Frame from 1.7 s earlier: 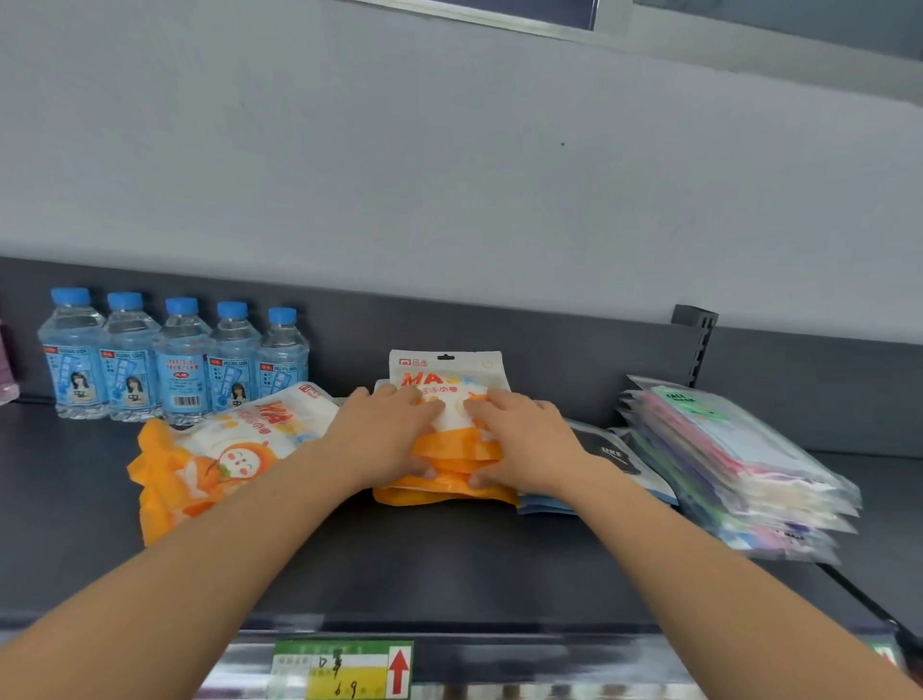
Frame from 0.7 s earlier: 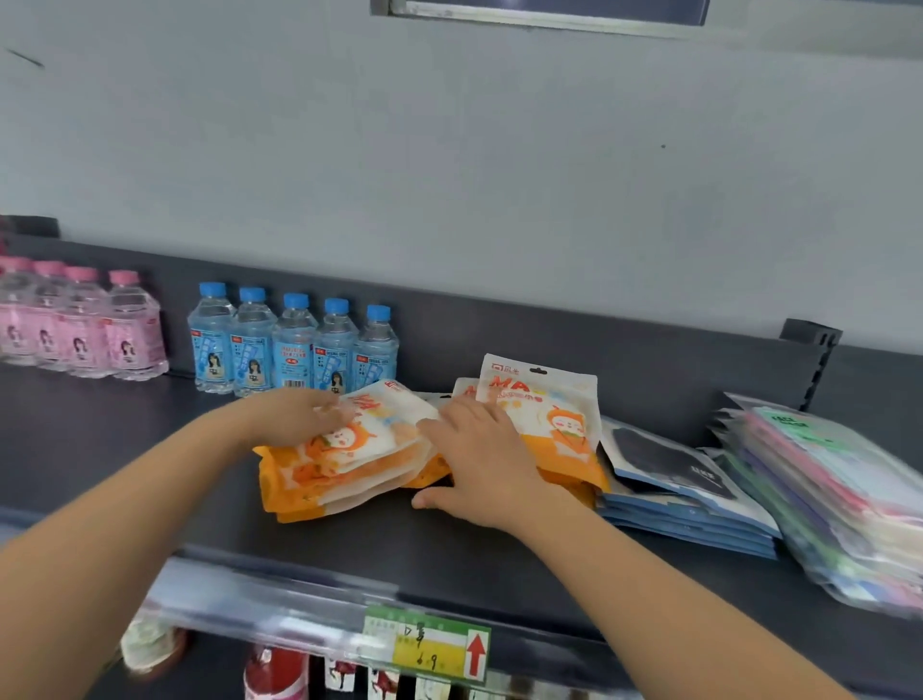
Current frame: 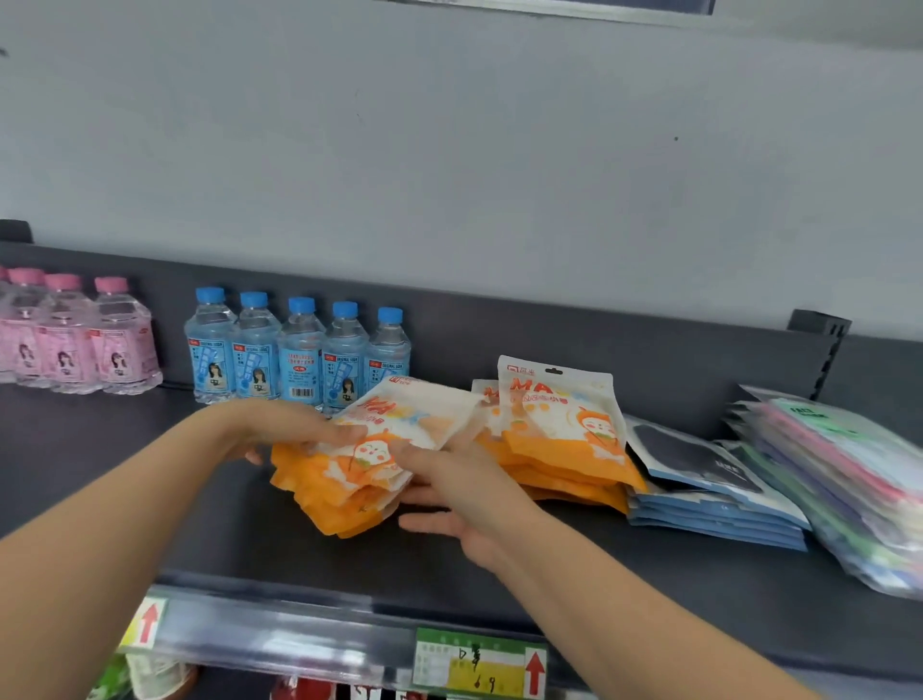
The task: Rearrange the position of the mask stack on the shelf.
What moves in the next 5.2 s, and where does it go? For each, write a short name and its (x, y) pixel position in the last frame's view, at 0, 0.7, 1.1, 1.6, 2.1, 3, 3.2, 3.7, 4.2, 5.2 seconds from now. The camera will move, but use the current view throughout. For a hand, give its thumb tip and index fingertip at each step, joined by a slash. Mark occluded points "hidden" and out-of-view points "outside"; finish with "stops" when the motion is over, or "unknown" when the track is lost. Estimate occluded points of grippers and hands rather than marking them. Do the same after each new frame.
stack of orange and white mask packs: (372, 456) (423, 416) (427, 415) (434, 418) (438, 417) (448, 415) (459, 416) (457, 416) (450, 426) (465, 430)
stack of orange and white mask packs: (560, 437) (560, 437) (560, 437) (580, 432) (562, 436) (563, 433) (567, 435) (560, 447) stops
left hand: (382, 439)/(342, 444) (430, 484)/(459, 380) (431, 476)/(466, 377) (466, 470)/(493, 402) (485, 459)/(494, 393) (428, 461)/(459, 381) (453, 453)/(487, 372) (438, 453)/(474, 378) (440, 458)/(470, 342) (431, 472)/(461, 379)
right hand: (377, 446)/(410, 434) (468, 396)/(483, 376) (476, 482)/(472, 424) (506, 460)/(504, 419) (520, 452)/(549, 388) (492, 463)/(502, 378) (485, 451)/(494, 362) (569, 391)/(551, 378) (438, 383)/(445, 348) (539, 485)/(532, 402)

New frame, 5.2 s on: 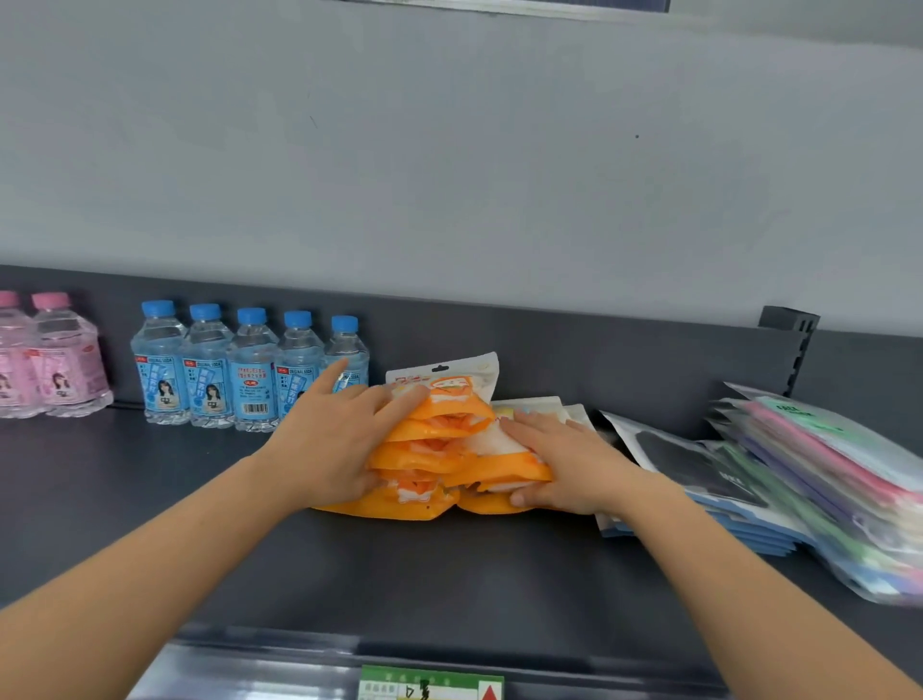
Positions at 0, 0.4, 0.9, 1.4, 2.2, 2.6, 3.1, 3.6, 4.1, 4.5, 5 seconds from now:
stack of orange and white mask packs: (418, 445) (425, 434) (426, 429) (427, 432) (430, 433) (428, 432) (403, 480) (373, 488) (374, 483) (366, 480) (396, 427)
stack of orange and white mask packs: (531, 459) (533, 455) (539, 457) (544, 456) (546, 455) (562, 455) (548, 458) stops
single orange and white mask pack: hidden hidden hidden hidden hidden hidden (540, 392) (538, 419) (550, 423) (551, 429) (569, 435)
left hand: (390, 489)/(419, 390) (406, 519)/(444, 401) (435, 488)/(456, 382) (436, 509)/(458, 384) (446, 509)/(460, 394) (472, 430)/(469, 386) (480, 491)/(473, 392) (400, 488)/(361, 395) (388, 477)/(387, 429) (352, 463)/(328, 402) (379, 416)/(361, 392)
right hand: (506, 498)/(498, 411) (498, 512)/(497, 411) (507, 507)/(504, 410) (528, 485)/(534, 411) (573, 539)/(536, 408) (508, 455)/(502, 404) (573, 393)/(582, 382) (581, 417)/(575, 398) (451, 453)/(465, 434) (425, 460)/(451, 435) (443, 378)/(444, 349)

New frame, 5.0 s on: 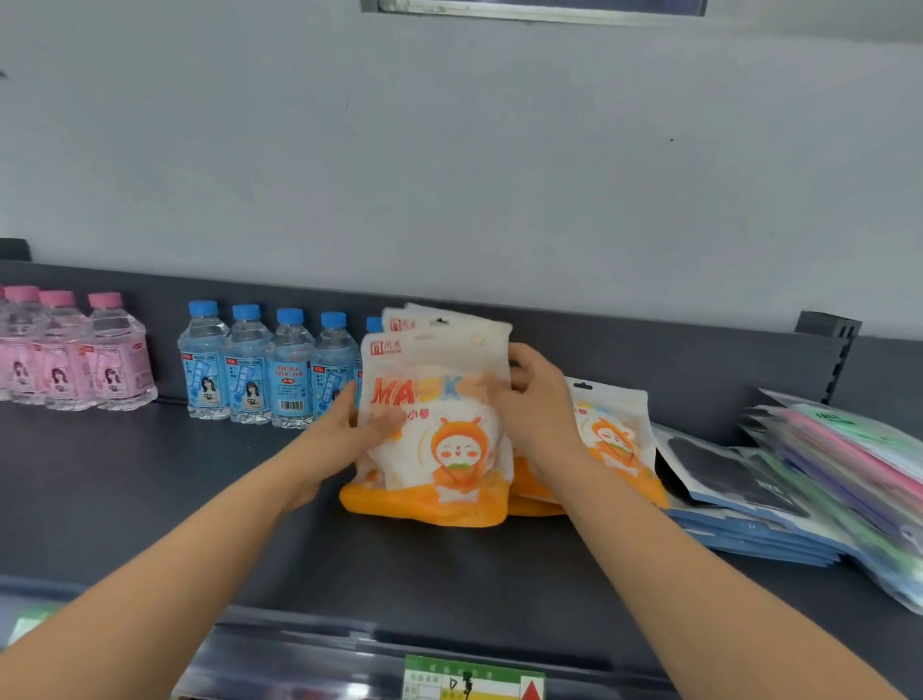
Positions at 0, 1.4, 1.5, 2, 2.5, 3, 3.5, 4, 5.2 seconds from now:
stack of orange and white mask packs: (433, 426) (448, 450) (435, 433) (438, 432) (423, 447) (442, 393) (438, 442) (430, 450) (444, 435)
left hand: (418, 414)/(398, 391) (433, 436)/(420, 423) (417, 424)/(405, 402) (417, 426)/(393, 372) (403, 498)/(400, 420) (414, 387)/(421, 410) (422, 419)/(374, 423) (416, 408)/(400, 397) (393, 506)/(391, 381)
right hand: (479, 379)/(480, 350) (494, 405)/(499, 393) (484, 392)/(494, 382) (443, 400)/(473, 354) (434, 469)/(450, 385) (469, 374)/(476, 371) (481, 414)/(508, 402) (481, 415)/(487, 413) (466, 411)/(485, 395)

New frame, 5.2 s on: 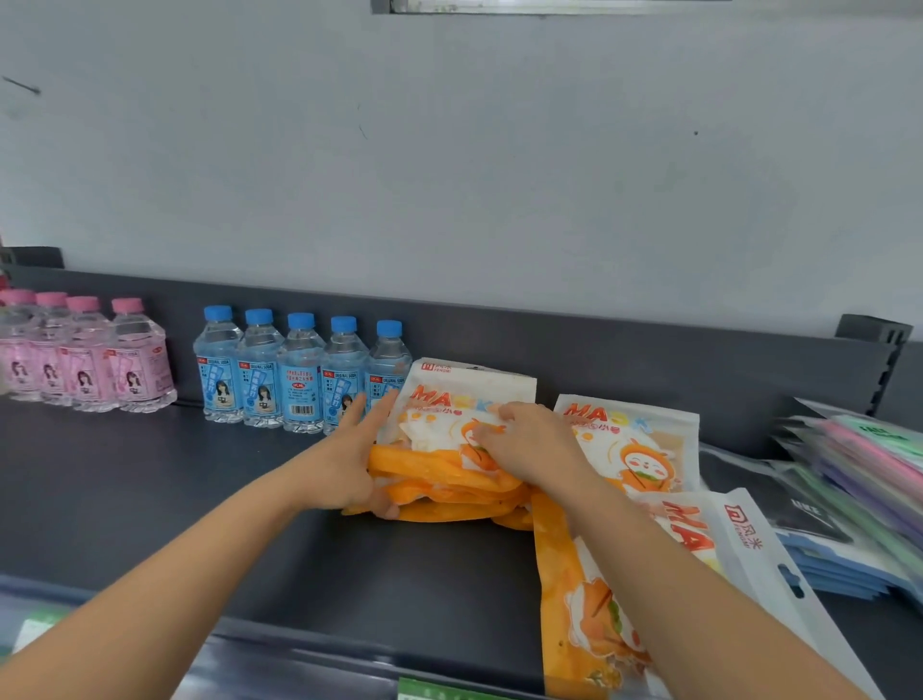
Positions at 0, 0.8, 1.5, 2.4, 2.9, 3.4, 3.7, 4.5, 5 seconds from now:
stack of orange and white mask packs: (451, 443) (457, 444) (462, 444) (463, 445) (469, 447) (466, 445) (462, 437) (463, 445) (476, 435)
stack of orange and white mask packs: (623, 459) (623, 459) (623, 459) (623, 459) (623, 459) (587, 487) (595, 489) (614, 480) (617, 472)
single orange and white mask pack: (685, 595) (685, 595) (685, 595) (696, 605) (719, 502) (590, 444) (589, 452) (604, 453) (617, 451)
left hand: (397, 516)/(398, 386) (406, 487)/(428, 389) (437, 518)/(468, 397) (468, 517)/(473, 409) (480, 514)/(478, 415) (486, 474)/(473, 401) (475, 447)/(463, 398) (450, 522)/(473, 418) (520, 455)/(497, 389)
right hand: (473, 419)/(494, 402) (465, 409)/(493, 399) (483, 395)/(506, 385) (520, 592)/(571, 545) (637, 494)/(616, 488) (598, 457)/(557, 424) (587, 452)/(557, 423) (546, 508)/(556, 425) (526, 491)/(543, 425)

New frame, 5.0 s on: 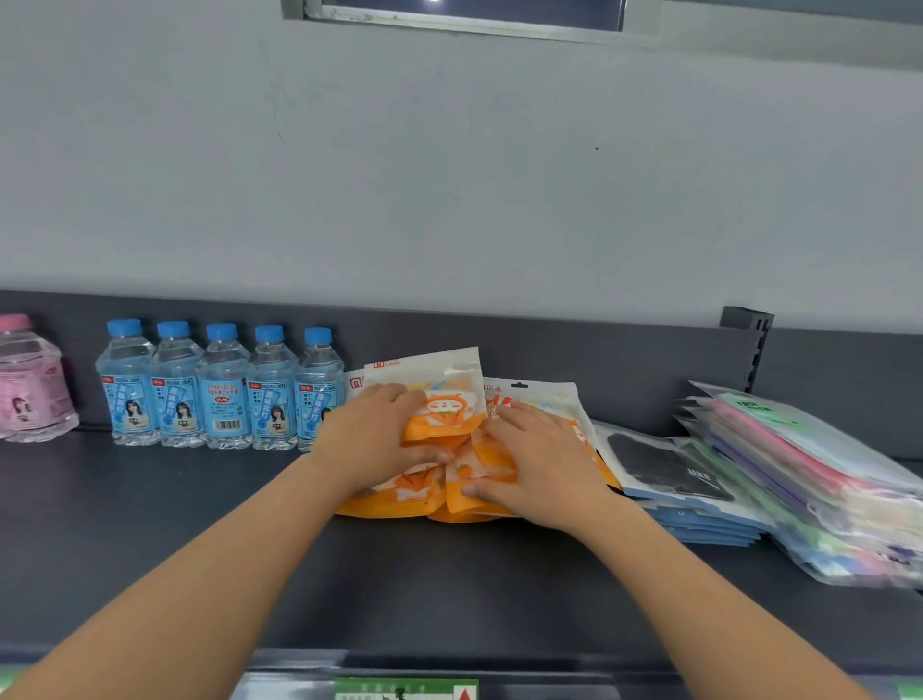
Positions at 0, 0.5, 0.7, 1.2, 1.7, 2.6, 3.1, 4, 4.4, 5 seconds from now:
stack of orange and white mask packs: (410, 436) (396, 444) (392, 446) (381, 449) (380, 454) (375, 443) (384, 441) (385, 449) (387, 447) (388, 441)
left hand: (452, 452)/(429, 390) (427, 476)/(408, 396) (414, 506)/(393, 402) (386, 435)/(394, 402) (391, 444)/(394, 423) (382, 476)/(427, 443) (400, 468)/(433, 443) (401, 500)/(401, 418) (381, 440)/(389, 393) (414, 473)/(404, 415)
right hand: (457, 484)/(474, 421) (441, 460)/(468, 412) (432, 450)/(452, 425) (394, 504)/(415, 442) (514, 334)/(488, 329) (549, 396)/(537, 362) (567, 394)/(550, 365) (549, 352)/(539, 326) (470, 425)/(457, 388) (510, 514)/(518, 410)

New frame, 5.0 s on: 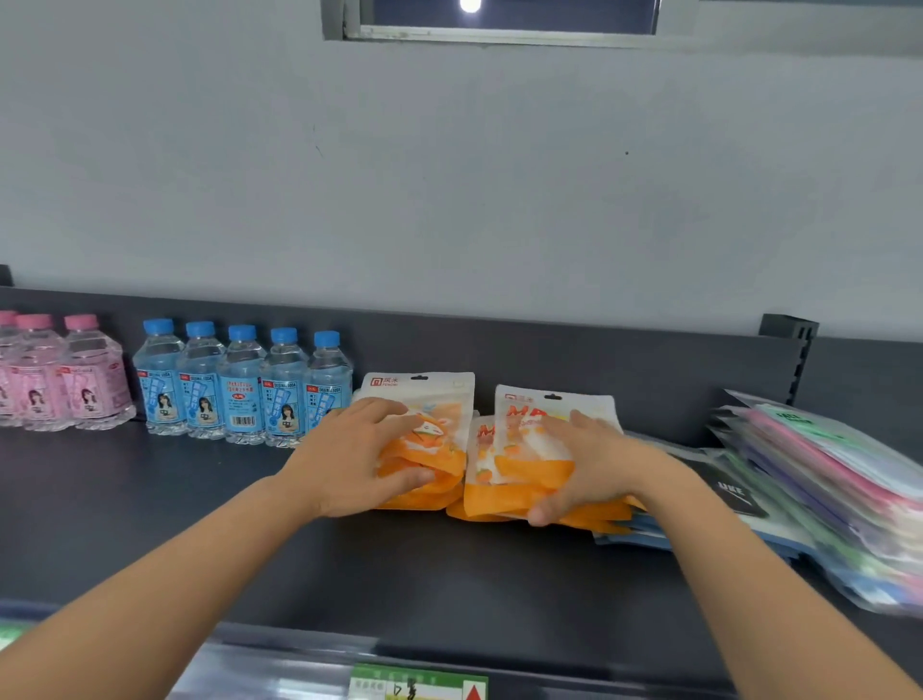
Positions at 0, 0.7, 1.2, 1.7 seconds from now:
stack of orange and white mask packs: (548, 459) (566, 457) (581, 471) (585, 520)
single orange and white mask pack: (560, 439) (551, 436) (558, 444) (557, 467)
left hand: (433, 471)/(426, 415) (437, 507)/(447, 422) (464, 507)/(458, 416) (481, 504)/(472, 443)
right hand: (527, 517)/(540, 414) (531, 516)/(508, 418) (561, 523)/(523, 424) (558, 532)/(549, 443)

